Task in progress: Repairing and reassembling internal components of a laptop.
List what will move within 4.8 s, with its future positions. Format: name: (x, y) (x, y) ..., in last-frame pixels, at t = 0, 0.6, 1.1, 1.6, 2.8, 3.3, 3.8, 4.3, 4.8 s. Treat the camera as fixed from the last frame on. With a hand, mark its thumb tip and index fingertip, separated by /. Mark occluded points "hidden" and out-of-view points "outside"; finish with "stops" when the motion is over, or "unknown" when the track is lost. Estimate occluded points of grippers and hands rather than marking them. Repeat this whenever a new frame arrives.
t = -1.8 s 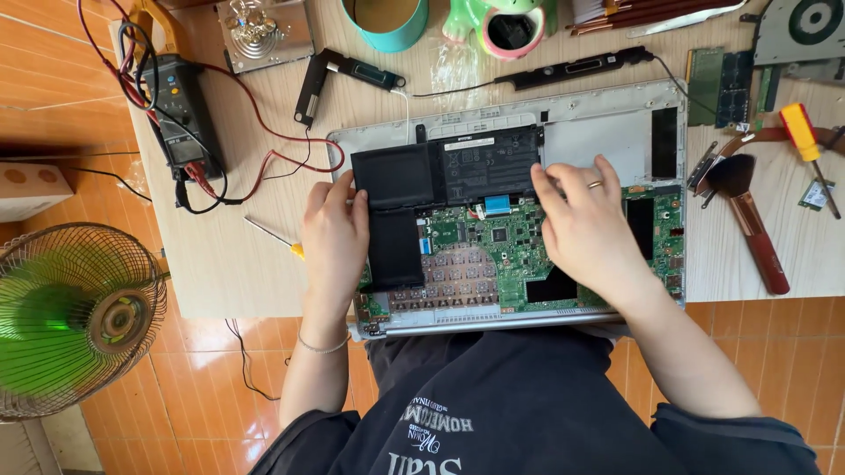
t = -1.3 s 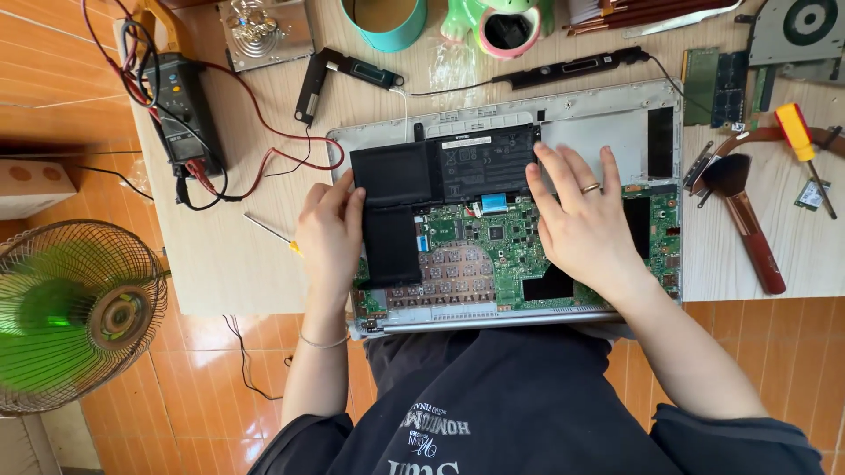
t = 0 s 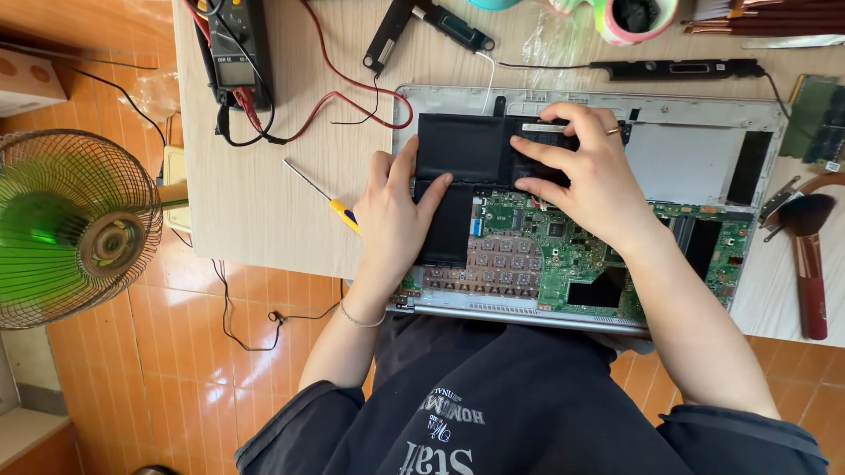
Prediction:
left hand: (446, 178)/(411, 141) (455, 195)/(408, 146) (436, 186)/(407, 148) (403, 194)/(400, 157) (380, 252)/(375, 233) (406, 255)/(391, 225) (419, 220)/(402, 205) (455, 154)/(460, 142) (469, 83)/(489, 59)
right hand: (521, 189)/(515, 145) (514, 197)/(513, 150) (542, 173)/(533, 138) (532, 198)/(529, 143) (533, 191)/(531, 144) (536, 185)/(532, 145) (529, 187)/(525, 146) (527, 184)/(522, 142) (526, 181)/(522, 136)

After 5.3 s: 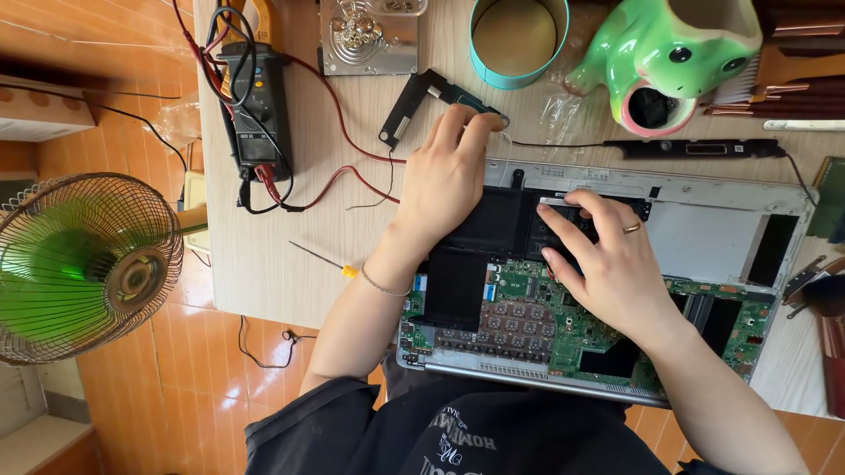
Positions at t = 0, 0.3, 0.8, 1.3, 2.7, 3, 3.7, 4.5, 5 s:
black laptop battery: (520, 226) (521, 223) (521, 223) (521, 225) (533, 287) stops
yellow and blue screwdriver: (342, 268) (342, 268) (342, 268) (342, 268) (342, 268) (349, 276) (347, 275) (458, 359) (519, 341)
ribbon cable with blue tab: hidden hidden hidden hidden (585, 300) (585, 300) (576, 296) (568, 288) (569, 289)
left hand: (476, 144)/(496, 125) (509, 172)/(524, 158) (496, 173)/(517, 165) (496, 182)/(522, 169) (429, 313)/(437, 302) (364, 290)/(356, 287) (380, 291)/(366, 285) (481, 366)/(480, 345) (516, 365)/(522, 338)
right hand: (546, 254)/(543, 211) (545, 254)/(542, 208) (545, 253)/(543, 208) (543, 255)/(541, 209) (699, 377)/(700, 363) unknown

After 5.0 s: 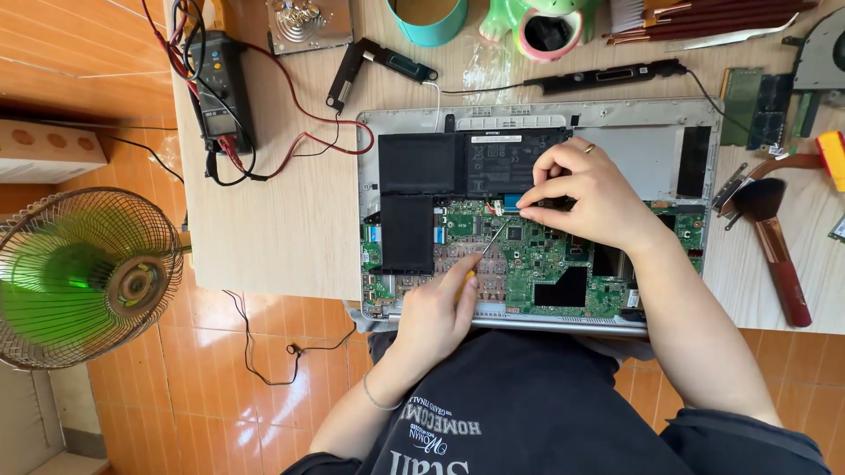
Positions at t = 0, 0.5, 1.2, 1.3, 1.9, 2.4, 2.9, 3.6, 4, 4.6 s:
yellow and blue screwdriver: (477, 263) (482, 254) (450, 231) (442, 230) (488, 191) (485, 187) (489, 191) (492, 189) (497, 183) (501, 181)
left hand: (474, 281)/(477, 255) (478, 275)/(483, 241) (455, 237)/(459, 232) (444, 241)/(446, 234) (495, 201)/(496, 191) (497, 202)/(488, 197) (500, 204)/(491, 199) (501, 209)/(501, 189) (504, 203)/(502, 190) (504, 196)/(499, 184)
right hand: (526, 218)/(525, 206) (520, 210)/(515, 200) (520, 211)/(516, 197) (522, 213)/(519, 197) (521, 212)/(530, 193) stops

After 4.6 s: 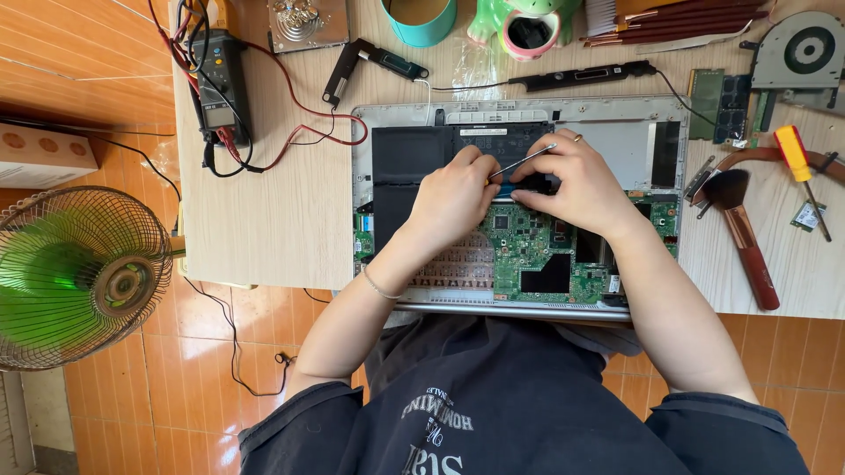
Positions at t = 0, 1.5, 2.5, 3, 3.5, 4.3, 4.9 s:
yellow and blue screwdriver: (494, 175) (497, 179) (495, 177) (504, 176) (462, 234) (471, 238) (475, 237)
left hand: (496, 188)/(492, 176) (496, 187)/(495, 179) (500, 189)/(496, 180) (499, 187)/(493, 182) (469, 254)/(476, 218) (469, 264)/(475, 235) (465, 259)/(477, 234)

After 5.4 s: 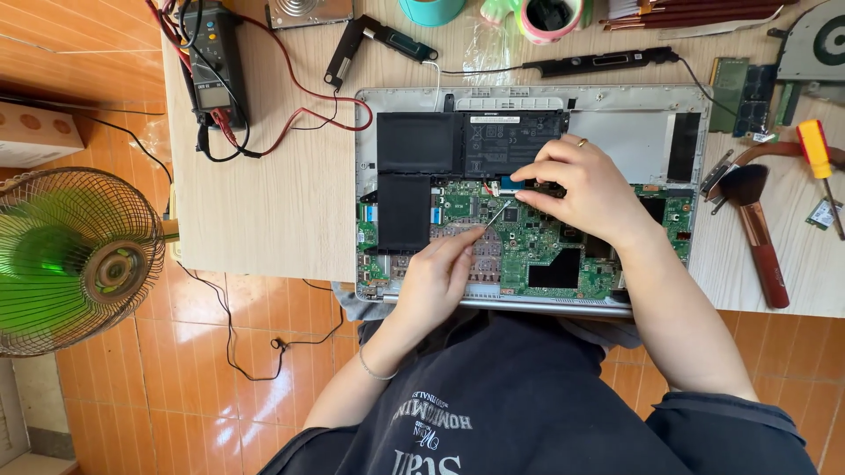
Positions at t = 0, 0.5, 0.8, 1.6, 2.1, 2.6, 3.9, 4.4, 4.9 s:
yellow and blue screwdriver: (481, 232) (479, 237) (399, 230) (318, 195) (327, 183) stops
left hand: (468, 250)/(480, 227) (468, 251)/(479, 232) (410, 235)/(411, 211) (324, 201)/(317, 179) (380, 186)/(373, 159) (486, 191)/(497, 175) (486, 186)/(484, 191) (493, 181)/(488, 189) (489, 183)/(480, 189)
right hand: (521, 200)/(517, 181) (519, 192)/(516, 180) (527, 181)/(524, 170) (592, 113)/(591, 109) (587, 113)/(586, 106) (576, 120)/(575, 114) (515, 190)/(511, 180) (511, 195)/(507, 184) (512, 188)/(507, 177)

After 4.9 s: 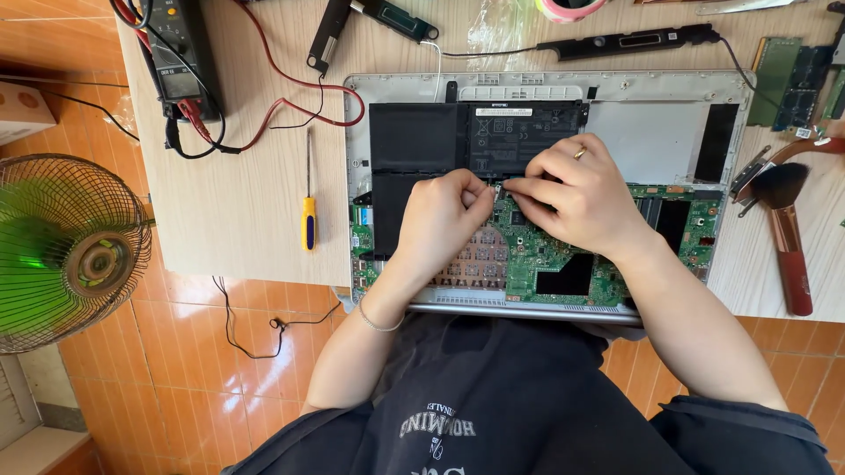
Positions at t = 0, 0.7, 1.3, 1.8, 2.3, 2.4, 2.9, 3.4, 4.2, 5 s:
left hand: (491, 191)/(481, 196) (497, 192)/(486, 193) (477, 204)/(494, 189) (476, 200)/(491, 189) (478, 206)/(494, 196) (478, 208)/(495, 197) (483, 207)/(498, 197) (484, 202)/(501, 191) (477, 206)/(493, 194) (489, 198)/(492, 191)
right hand: (516, 197)/(511, 187) (510, 205)/(512, 188) (510, 205)/(528, 191) (509, 203)/(528, 194) (523, 209)/(521, 189) stops

